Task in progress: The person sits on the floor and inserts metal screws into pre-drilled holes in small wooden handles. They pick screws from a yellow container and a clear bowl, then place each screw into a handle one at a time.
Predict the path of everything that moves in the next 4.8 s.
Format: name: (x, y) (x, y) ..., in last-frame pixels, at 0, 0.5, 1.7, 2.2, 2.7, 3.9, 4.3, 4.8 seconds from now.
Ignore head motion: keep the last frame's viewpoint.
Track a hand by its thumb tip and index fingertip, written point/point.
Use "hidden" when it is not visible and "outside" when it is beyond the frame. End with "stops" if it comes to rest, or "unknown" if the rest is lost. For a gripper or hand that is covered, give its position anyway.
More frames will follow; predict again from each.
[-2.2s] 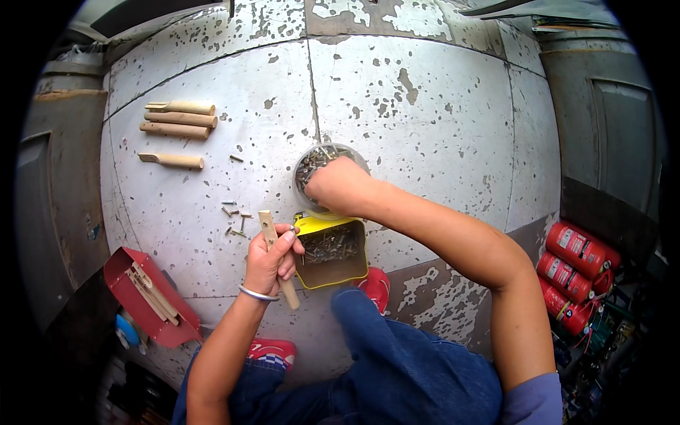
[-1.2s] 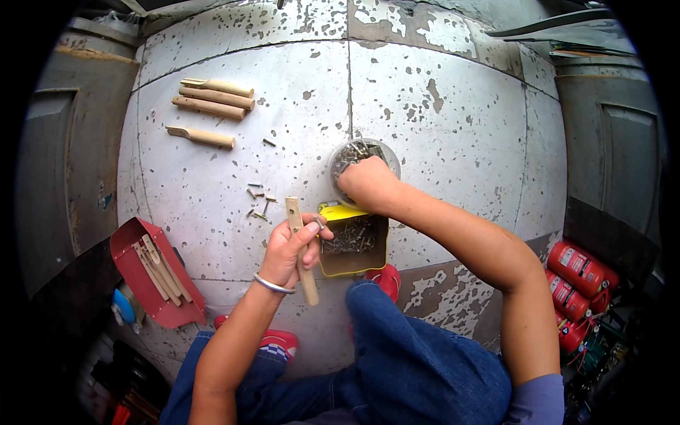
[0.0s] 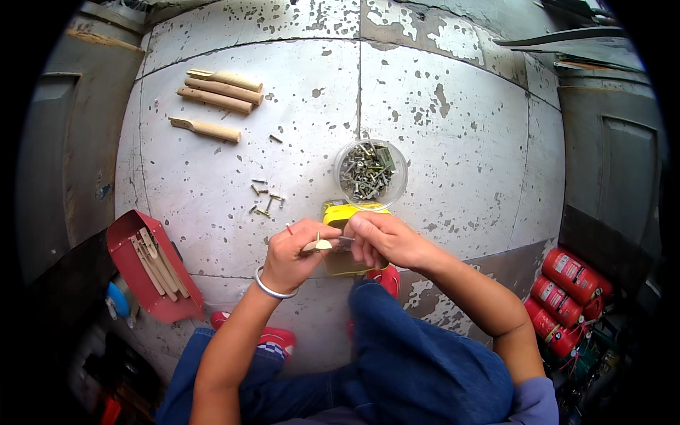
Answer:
notched wooden handle: (317, 245) (324, 252) (292, 237) (312, 246) (307, 249) (329, 259) stops
small metal screw: (345, 239) (348, 243) hidden hidden hidden (331, 218) stops
left hand: (333, 244)/(336, 232) (341, 248)/(345, 238) (313, 212)/(316, 214) (317, 203)/(331, 214) (288, 206)/(317, 206) (303, 214)/(333, 221) stops
right hand: (348, 232)/(350, 238) (355, 237)/(356, 253) (364, 208)/(363, 199) (339, 218)/(333, 205) (348, 202)/(338, 200) (341, 217)/(335, 205) (342, 217)/(335, 209) (343, 214)/(338, 211)

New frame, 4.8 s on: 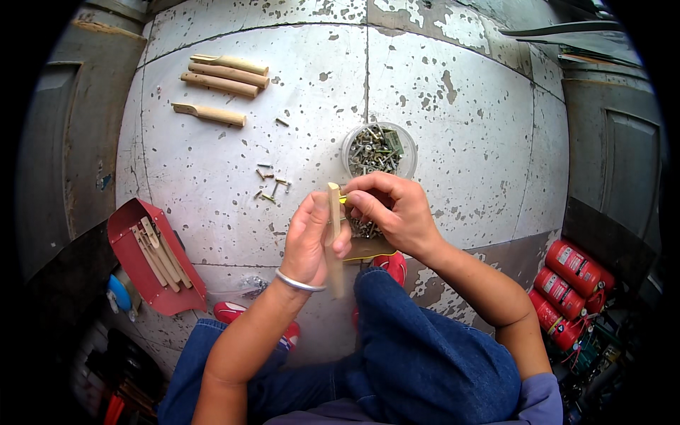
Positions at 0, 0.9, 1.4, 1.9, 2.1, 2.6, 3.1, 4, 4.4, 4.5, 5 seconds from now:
notched wooden handle: (335, 240) (335, 239) (335, 240) (335, 241) (336, 241) (337, 241) (335, 240) (279, 236) (249, 235) (252, 235) (263, 227)
left hand: (315, 193)/(339, 201) (318, 194)/(339, 203) (319, 191)/(338, 201) (319, 194)/(336, 204) (319, 193)/(336, 205) (322, 194)/(336, 207) (319, 193)/(333, 206) (254, 196)/(275, 198) (233, 211)/(243, 202) (243, 213)/(251, 203) (284, 224)/(271, 208)
right hand: (353, 196)/(347, 194) (355, 187)/(349, 198) (349, 198)/(349, 192) (349, 194)/(349, 193) (349, 196)/(348, 191) (350, 194)/(348, 192) (347, 194)/(349, 193) (283, 194)/(285, 186) (296, 184)/(296, 181) (296, 184)/(297, 181) (290, 225)/(293, 219)

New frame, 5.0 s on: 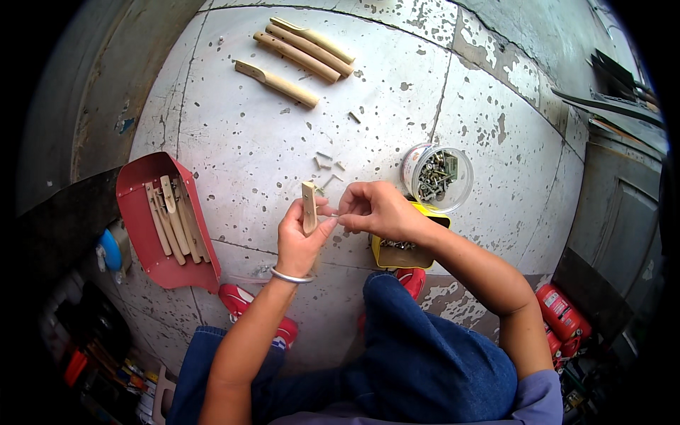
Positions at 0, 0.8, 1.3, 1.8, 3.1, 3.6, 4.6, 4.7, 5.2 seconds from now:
notched wooden handle: (310, 218) (303, 213) (312, 221) (309, 219) (329, 223) (333, 225) (338, 231) (341, 232) (345, 232)
small metal screw: (335, 216) (330, 210) hidden hidden (338, 204) (341, 203) (344, 207) (349, 209) hidden
left hand: (335, 219)/(323, 201) (329, 216)/(318, 198) (331, 207)/(318, 194) (331, 207)/(316, 192) (315, 197)/(328, 187) (317, 198)/(333, 193) (326, 201)/(338, 196) stops
right hand: (345, 223)/(348, 217) (336, 209)/(341, 211) (339, 207)/(344, 203) (339, 205)/(342, 206) (347, 205)/(346, 198) (348, 204)/(345, 200) (352, 208)/(353, 203) (356, 209)/(355, 206) (357, 205)/(358, 205)

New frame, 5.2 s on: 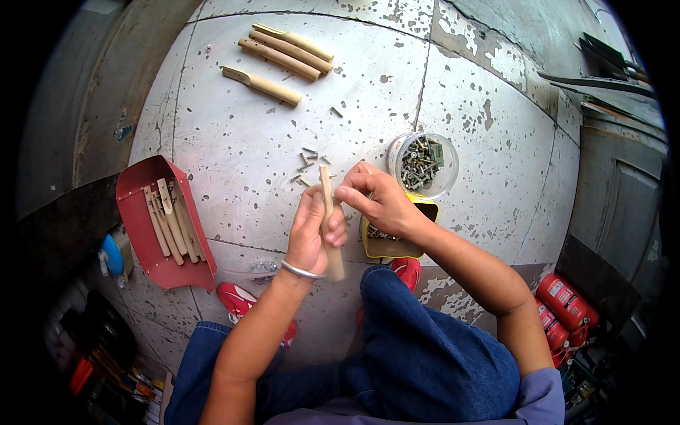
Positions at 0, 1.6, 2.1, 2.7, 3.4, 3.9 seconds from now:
notched wooden handle: (330, 222) (333, 222) (332, 221) (334, 220) (333, 221) (161, 261)
left hand: (314, 195)/(326, 187) (316, 191)/(335, 181) (316, 190)/(335, 181) (318, 189)/(337, 182) (322, 191)/(338, 184) (176, 233)/(180, 231)
right hand: (340, 194)/(342, 195) (354, 171)/(345, 196) (361, 166)/(343, 193) (359, 163)/(346, 193) (362, 163)/(350, 187) (362, 179)/(358, 178)

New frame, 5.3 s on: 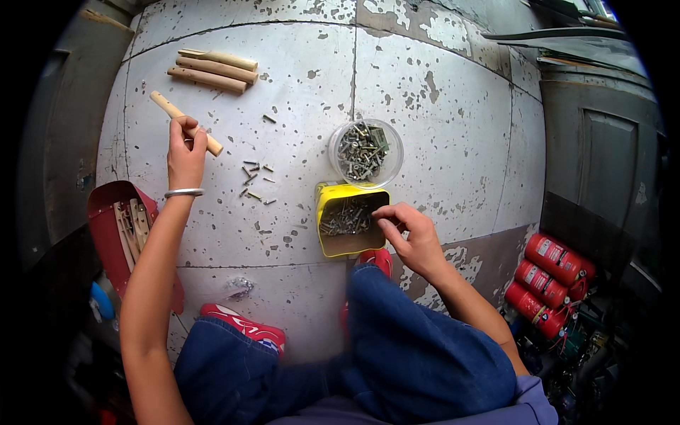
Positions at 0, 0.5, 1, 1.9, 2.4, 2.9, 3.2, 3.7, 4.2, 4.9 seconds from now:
pale wooden handle with drilled holes: (186, 123) (288, 169) (292, 174) (331, 195) (325, 185) (317, 182) (321, 182) (318, 181) (308, 175) (310, 178)
thin silver screw: hidden hidden hidden (347, 236) (338, 217) (336, 215) (337, 216) (335, 216) (329, 211) (331, 213)
left hand: (202, 131)/(199, 126) (288, 213)/(295, 205) (288, 216)/(297, 208) (338, 236)/(336, 227) (330, 222)/(327, 216) (322, 219)/(318, 214) stops
right hand: (385, 222)/(380, 213) (354, 225)/(350, 221) (355, 223)/(352, 219) (358, 242)/(359, 237) (345, 210)/(348, 220) (338, 222)/(335, 209) (343, 218)/(342, 217) (338, 213)/(340, 216) (338, 210)/(339, 206) (338, 208)/(339, 209)

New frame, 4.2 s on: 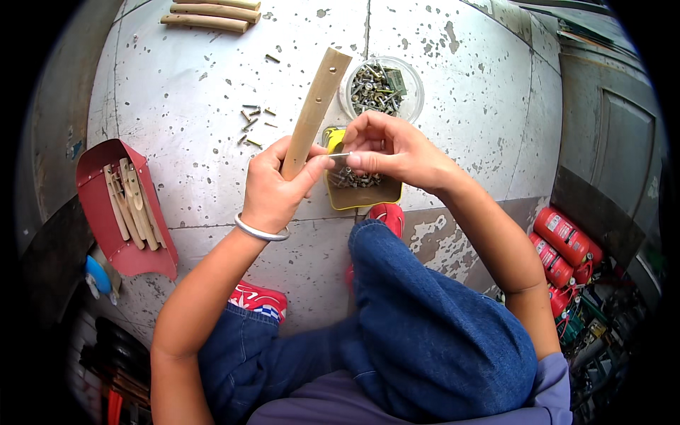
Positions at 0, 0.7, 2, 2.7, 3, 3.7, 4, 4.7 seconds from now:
pale wooden handle with drilled holes: (314, 113) (317, 115) (315, 114) (322, 154) (325, 154) (319, 164) (321, 163) (320, 158)
thin silver screw: (339, 155) (340, 157) (339, 156) (337, 187) (341, 186) (335, 198) (334, 199) (338, 193)
left hand: (325, 160)/(320, 155) (329, 162)/(324, 159) (326, 160)/(321, 155) (327, 189)/(323, 189) (333, 194)/(335, 190) (325, 203)/(320, 197) (326, 199)/(320, 195) (327, 195)/(321, 191)
right hand: (349, 154)/(350, 150) (349, 151)/(350, 154) (354, 158)/(343, 155) (353, 166)/(355, 165) (352, 165)/(355, 164) (344, 193)/(347, 207) (340, 193)/(344, 198) (343, 193)/(345, 190)

